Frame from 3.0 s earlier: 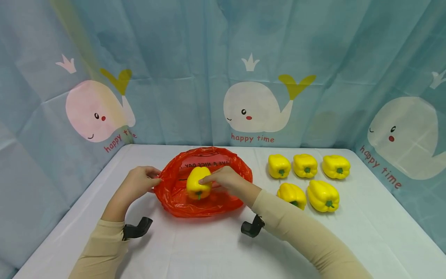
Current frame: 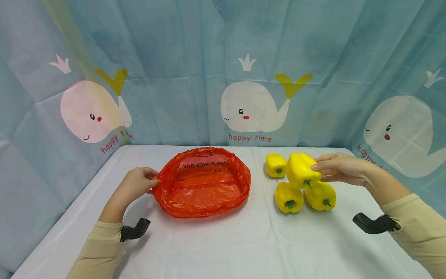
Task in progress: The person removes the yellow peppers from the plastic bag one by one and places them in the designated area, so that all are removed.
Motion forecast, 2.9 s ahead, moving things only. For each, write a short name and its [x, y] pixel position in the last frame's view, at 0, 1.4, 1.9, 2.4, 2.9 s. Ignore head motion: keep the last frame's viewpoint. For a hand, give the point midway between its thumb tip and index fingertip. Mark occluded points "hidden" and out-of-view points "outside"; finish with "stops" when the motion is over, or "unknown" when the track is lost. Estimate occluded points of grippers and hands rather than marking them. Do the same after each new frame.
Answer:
yellow bell pepper: [302, 170] [346, 175] [352, 183] [351, 188] hidden
right hand: [309, 164] [351, 171] [356, 180] [355, 185] unknown

